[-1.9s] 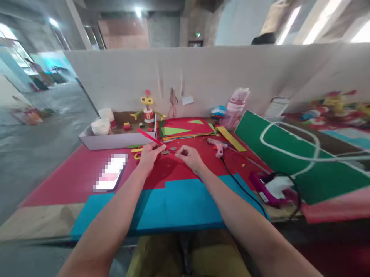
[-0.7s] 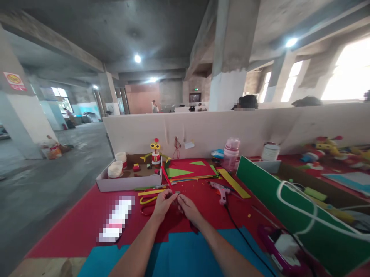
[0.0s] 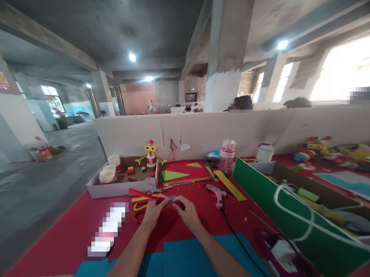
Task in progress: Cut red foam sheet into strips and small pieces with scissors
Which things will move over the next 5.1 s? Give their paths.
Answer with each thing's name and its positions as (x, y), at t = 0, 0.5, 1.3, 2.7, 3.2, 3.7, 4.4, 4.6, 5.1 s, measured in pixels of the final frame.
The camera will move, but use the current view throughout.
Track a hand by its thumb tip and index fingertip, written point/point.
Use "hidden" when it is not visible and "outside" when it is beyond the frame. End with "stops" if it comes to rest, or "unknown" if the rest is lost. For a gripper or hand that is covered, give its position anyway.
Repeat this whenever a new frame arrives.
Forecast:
long red foam strip: (158, 199) (155, 192) (147, 196) (145, 194) (150, 195) (153, 197) (151, 196) (148, 196) (148, 196)
left hand: (167, 198)/(167, 201) (162, 195)/(162, 197) (159, 193)/(159, 194) (157, 193)/(158, 195) (160, 196)/(161, 199) (163, 197)/(164, 200) (172, 203)/(172, 204) (169, 200)/(169, 201) (168, 200)/(167, 201)
right hand: (174, 203)/(172, 202) (175, 202)/(174, 202) (179, 201)/(178, 198) (179, 200)/(184, 201) (179, 208)/(176, 208) (173, 207)/(172, 206) (173, 205)/(173, 206) (174, 203)/(174, 200) (176, 201)/(174, 202)

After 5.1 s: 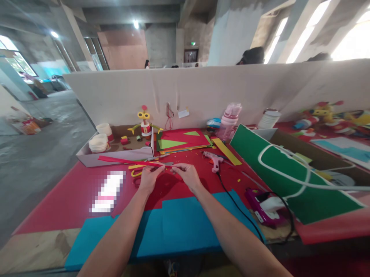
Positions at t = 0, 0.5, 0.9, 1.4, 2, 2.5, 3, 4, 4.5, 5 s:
long red foam strip: (143, 163) (142, 164) (141, 165) (145, 161) (142, 159) (148, 159) (155, 165) (162, 167) (165, 169) (162, 168)
left hand: (164, 166)/(164, 167) (166, 167)/(166, 167) (166, 167)/(166, 166) (168, 169)/(168, 170) (161, 165)/(160, 168) (170, 171)/(170, 171) (167, 168)/(167, 169) (169, 171)/(167, 173) stops
right hand: (173, 167)/(171, 168) (171, 169)/(170, 167) (172, 168)/(171, 167) (170, 171)/(169, 169) (173, 169)/(173, 173) (171, 171)/(171, 173) (170, 171)/(169, 171) (171, 173)/(168, 174) (171, 174)/(171, 180) (172, 172)/(173, 178)

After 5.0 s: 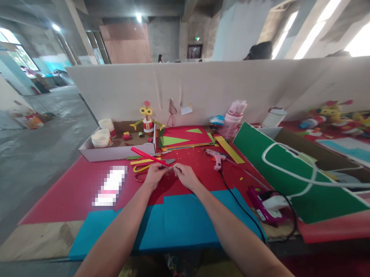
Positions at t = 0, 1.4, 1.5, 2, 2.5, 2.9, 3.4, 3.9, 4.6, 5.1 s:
long red foam strip: (165, 164) (170, 166) (170, 166) (172, 167) (174, 168) (175, 170) stops
left hand: (173, 168)/(171, 169) (172, 167)/(170, 168) (171, 166)/(169, 168) (170, 165)/(168, 167) (171, 165)/(169, 167) (165, 161)/(163, 165) (169, 164)/(167, 167) (172, 166)/(169, 169) (170, 165)/(167, 168) (169, 166)/(168, 164)
right hand: (174, 168)/(175, 175) (174, 168)/(174, 174) (175, 169)/(175, 174) (174, 168)/(172, 173) (173, 168)/(171, 172) (174, 168)/(172, 173) (173, 170)/(171, 175) (173, 167)/(172, 173) (171, 170)/(168, 170) (172, 170)/(174, 178)

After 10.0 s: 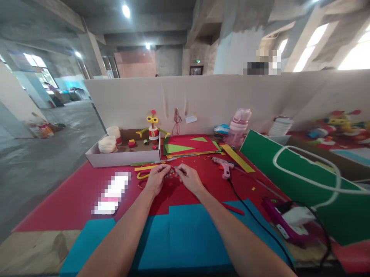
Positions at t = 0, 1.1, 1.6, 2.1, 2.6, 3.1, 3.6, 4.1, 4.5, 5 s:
left hand: (172, 166)/(172, 168) (175, 170)/(175, 168) (175, 172)/(176, 169) (174, 171)/(175, 171) (175, 175)/(176, 176) (176, 175)/(174, 177) (175, 175)/(173, 175) (176, 173)/(175, 172) stops
right hand: (177, 169)/(177, 175) (176, 168)/(175, 173) (175, 172)/(174, 174) (176, 169)/(176, 175) (177, 174)/(176, 177) stops

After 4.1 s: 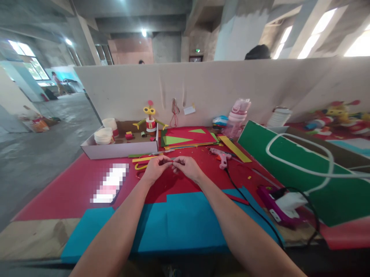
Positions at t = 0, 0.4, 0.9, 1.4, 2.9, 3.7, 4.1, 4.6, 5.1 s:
long red foam strip: (180, 165) (179, 164) (178, 164) (177, 160) (179, 150) (171, 156) (169, 158) (168, 155) (167, 155)
left hand: (173, 163)/(172, 163) (171, 162)/(171, 162) (171, 161)/(170, 163) (164, 156)/(162, 158) (167, 158)/(164, 164) (168, 156)/(167, 167) (171, 158)/(169, 170) (167, 157)/(164, 170) (162, 158)/(159, 169)
right hand: (171, 163)/(173, 165) (172, 163)/(174, 165) (172, 165)/(174, 166) (176, 161)/(176, 161) (185, 148)/(179, 152) (175, 155)/(170, 158) (174, 157)/(173, 161) (176, 155)/(177, 163) (182, 151)/(183, 159)

